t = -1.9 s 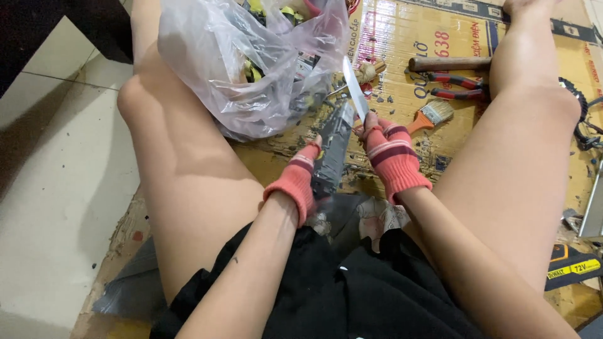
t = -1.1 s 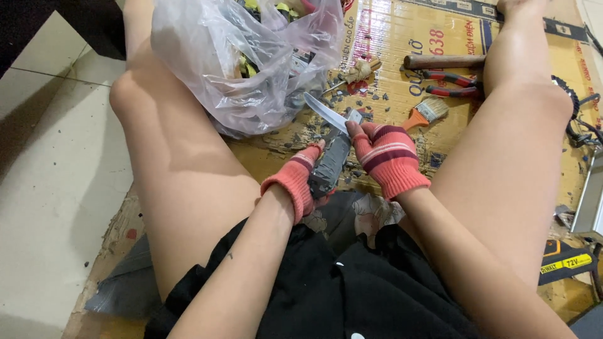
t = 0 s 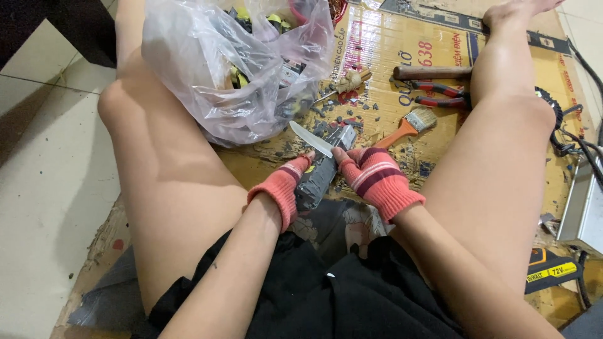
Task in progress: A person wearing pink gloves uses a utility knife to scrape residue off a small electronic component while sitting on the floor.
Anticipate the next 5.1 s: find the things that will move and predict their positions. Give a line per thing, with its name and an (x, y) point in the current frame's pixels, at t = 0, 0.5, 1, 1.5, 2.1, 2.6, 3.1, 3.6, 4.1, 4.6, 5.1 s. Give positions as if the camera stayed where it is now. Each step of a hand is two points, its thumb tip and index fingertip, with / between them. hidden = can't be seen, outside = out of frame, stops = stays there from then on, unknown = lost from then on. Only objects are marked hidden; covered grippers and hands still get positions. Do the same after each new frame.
silver-bladed knife: (318, 144) (337, 120) (326, 130) (324, 128) (321, 130) (325, 126) (329, 120) (324, 130) (319, 138) stops
gray-coated electronic component: (324, 167) (326, 160) (326, 156) (326, 152) (327, 154) (329, 154) (330, 150) (327, 150) (322, 154) stops
left hand: (307, 151)/(315, 170) (307, 143)/(316, 165) (308, 143)/(315, 164) (308, 138)/(316, 162) (308, 139)/(316, 161) (307, 142)/(318, 160) (311, 136)/(321, 155) (301, 133)/(316, 165) (301, 141)/(312, 157) (299, 145)/(311, 164) (304, 139)/(313, 170)
right hand: (338, 154)/(344, 176) (344, 146)/(341, 149) (346, 141)/(343, 158) (339, 136)/(340, 156) (341, 137)/(341, 156) (345, 136)/(343, 155) (347, 129)/(346, 154) (343, 141)/(344, 163) (340, 151)/(339, 170) (338, 154)/(336, 173) (339, 156)/(334, 167)

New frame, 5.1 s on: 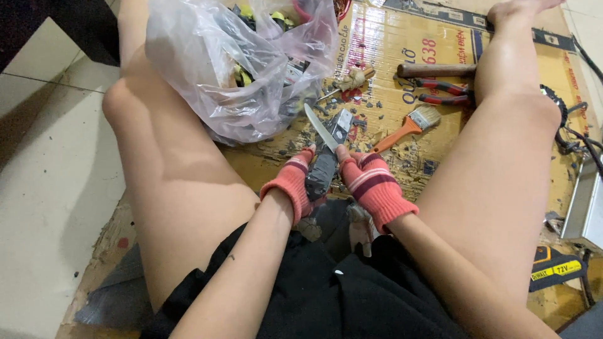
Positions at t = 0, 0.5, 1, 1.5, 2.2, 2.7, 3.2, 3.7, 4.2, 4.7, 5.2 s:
silver-bladed knife: (325, 135) (331, 130) (318, 141) (319, 140) (313, 141) (326, 119) (333, 117) (327, 122) (315, 135) (308, 140) (321, 130)
gray-coated electronic component: (328, 154) (329, 153) (328, 152) (330, 153) (326, 149) (326, 155) (329, 146) (313, 137) (323, 143) (320, 145) (326, 145)
left hand: (307, 137)/(315, 168) (307, 137)/(315, 166) (304, 145)/(315, 157) (307, 144)/(307, 155) (291, 143)/(305, 162) (312, 150)/(328, 159) (339, 164)/(307, 141) (305, 161)/(293, 147) (319, 178)/(305, 142) (316, 181)/(300, 146) (321, 180)/(308, 141)
right hand: (342, 153)/(336, 165) (348, 145)/(341, 159) (335, 154)/(335, 167) (341, 150)/(343, 171) (333, 159)/(335, 171) (334, 139)/(332, 154) (337, 135)/(337, 151) (346, 135)/(336, 151) (339, 151)/(339, 164) (329, 149)/(331, 173) (338, 136)/(338, 162)

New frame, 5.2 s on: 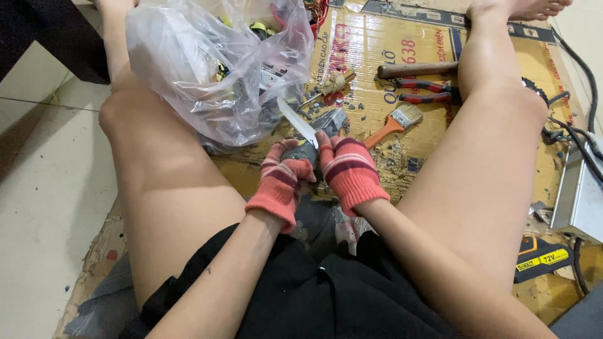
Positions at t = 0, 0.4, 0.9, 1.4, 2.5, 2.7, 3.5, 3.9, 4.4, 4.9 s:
silver-bladed knife: (303, 128) (298, 131) (295, 140) (298, 136) (290, 143) (289, 145) (294, 134) stops
right hand: (319, 133)/(324, 159) (316, 141)/(320, 164) (315, 147)/(323, 170) (311, 149)/(318, 162) (308, 153)/(315, 175) (310, 153)/(315, 177) (312, 143)/(318, 160) (312, 149)/(316, 165) (310, 149)/(316, 171) (309, 153)/(317, 164)

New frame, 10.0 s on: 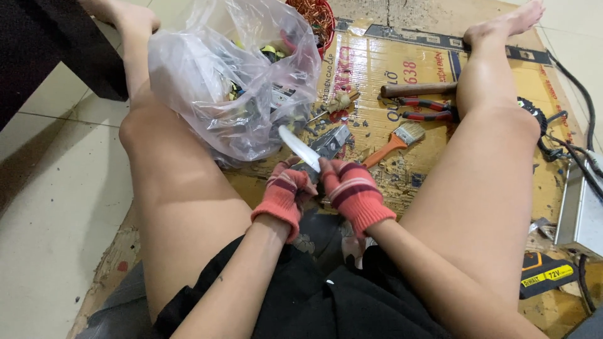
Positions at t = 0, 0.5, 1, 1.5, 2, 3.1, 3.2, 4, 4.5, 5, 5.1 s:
silver-bladed knife: (305, 153) (304, 151) (350, 125) (329, 134) (332, 136) (333, 135) (333, 136) (342, 132) (346, 125) (324, 143) (330, 137)
gray-coated electronic component: (318, 156) (317, 157) (332, 160) (333, 159) (323, 158) (321, 168) (321, 168) (322, 167) (323, 162) (319, 168) (319, 165)
left hand: (309, 190)/(297, 159) (316, 190)/(295, 154) (331, 190)/(309, 162) (325, 191)/(308, 159) (326, 189)/(304, 164) (334, 189)/(299, 175) (334, 189)/(299, 175) (323, 183)/(293, 176) (321, 183)/(294, 175) (328, 193)/(296, 175) (323, 185)/(295, 175)
right hand: (320, 166)/(319, 178) (321, 160)/(320, 172) (358, 144)/(358, 143) (344, 148)/(343, 159) (343, 152)/(343, 157) (347, 150)/(350, 157) (345, 151)/(348, 160) (350, 150)/(358, 160) (351, 146)/(358, 156) (333, 154)/(340, 166) (340, 150)/(346, 163)

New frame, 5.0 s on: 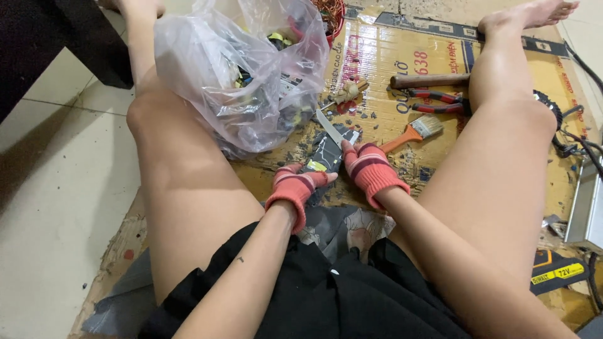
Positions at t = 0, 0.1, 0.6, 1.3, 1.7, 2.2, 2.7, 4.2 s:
silver-bladed knife: (334, 133) (340, 127) (342, 127) (334, 140) (336, 136) (354, 127) (353, 147) (360, 116)
gray-coated electronic component: (328, 157) (328, 154) (328, 155) (328, 158) (329, 155) (327, 149) (314, 141) (316, 140)
left hand: (337, 182)/(303, 164) (333, 175)/(303, 165) (334, 183)/(302, 166) (326, 178)/(300, 169) (323, 159)/(299, 162) (328, 168)/(299, 160) (313, 162)/(289, 156) (316, 162)/(298, 159)
right hand: (343, 143)/(348, 156) (349, 139)/(355, 153) (354, 142)/(355, 153) (343, 149)/(348, 159) (345, 154)/(346, 159) (363, 144)/(364, 151) (367, 157)/(370, 165) (359, 132)/(359, 132)

